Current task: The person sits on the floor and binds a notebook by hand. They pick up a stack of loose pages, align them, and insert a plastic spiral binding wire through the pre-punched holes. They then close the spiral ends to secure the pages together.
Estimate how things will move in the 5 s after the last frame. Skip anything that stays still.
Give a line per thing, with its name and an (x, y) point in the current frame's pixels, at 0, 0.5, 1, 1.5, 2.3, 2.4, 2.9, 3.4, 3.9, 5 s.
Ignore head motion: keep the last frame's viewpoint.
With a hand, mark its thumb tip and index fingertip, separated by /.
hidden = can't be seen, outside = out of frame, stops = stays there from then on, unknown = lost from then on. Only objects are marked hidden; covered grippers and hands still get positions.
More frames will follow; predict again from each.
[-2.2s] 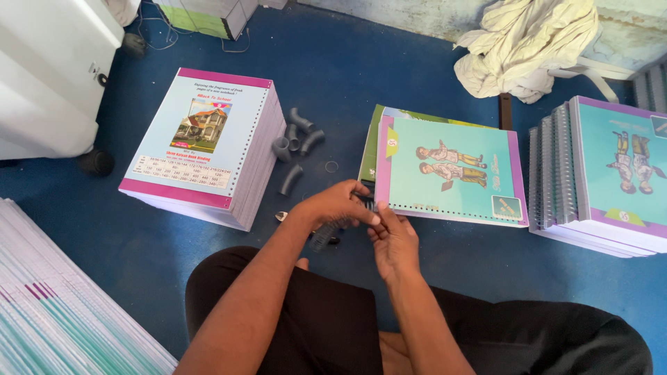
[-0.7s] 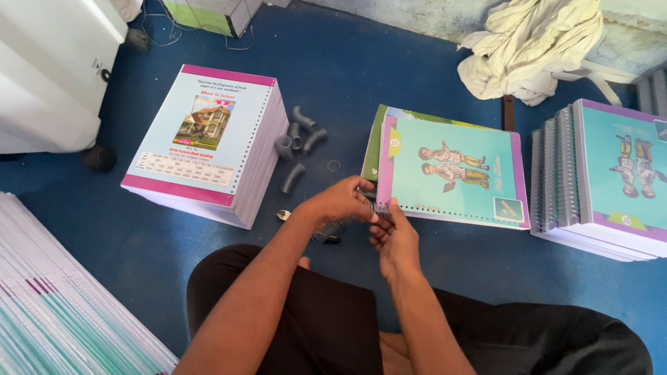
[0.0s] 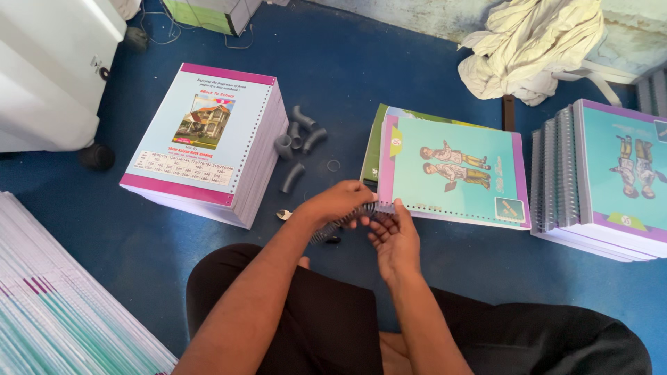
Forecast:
left hand: (376, 195)/(372, 201) (377, 221)/(372, 188) (378, 218)/(373, 206) (382, 206)/(372, 215) (381, 199)/(365, 222) (382, 202)/(365, 219) (375, 204)/(366, 199) (378, 216)/(370, 189) (379, 199)/(368, 201) (378, 219)/(371, 193)
right hand: (400, 202)/(384, 210) (396, 202)/(383, 212) (397, 201)/(380, 214) (396, 205)/(384, 210) (389, 209)/(389, 200) (389, 209)/(389, 204) (391, 204)/(387, 202) (390, 200)/(386, 207) (399, 207)/(383, 212) (398, 205)/(387, 208)

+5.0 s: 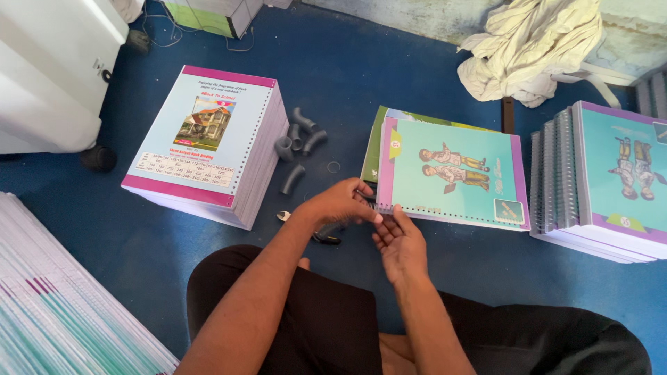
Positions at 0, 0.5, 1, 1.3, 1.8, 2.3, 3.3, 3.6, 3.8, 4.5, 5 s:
left hand: (378, 219)/(371, 193) (376, 214)/(370, 191) (380, 205)/(369, 201) (378, 216)/(370, 191) (379, 218)/(371, 193) (380, 195)/(369, 200) (377, 217)/(371, 191) (375, 220)/(373, 188) (377, 215)/(372, 187) (381, 207)/(371, 193) (378, 199)/(370, 197)
right hand: (398, 206)/(387, 209) (400, 201)/(383, 211) (403, 204)/(391, 208) (404, 201)/(388, 205) (395, 203)/(389, 209) (390, 211)/(391, 204) (409, 205)/(391, 208) (408, 202)/(386, 212) (408, 200)/(387, 216) (408, 206)/(389, 209) (397, 209)/(396, 199)

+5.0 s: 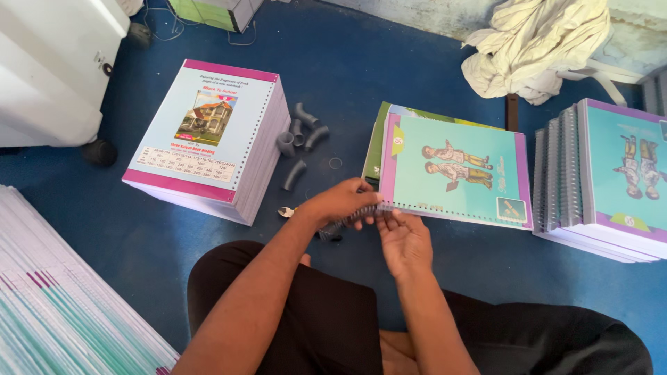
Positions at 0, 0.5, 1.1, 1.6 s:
left hand: (380, 197)/(372, 195) (378, 220)/(373, 190) (383, 206)/(369, 195) (381, 200)/(374, 198)
right hand: (399, 208)/(399, 197) (404, 197)/(391, 212) stops

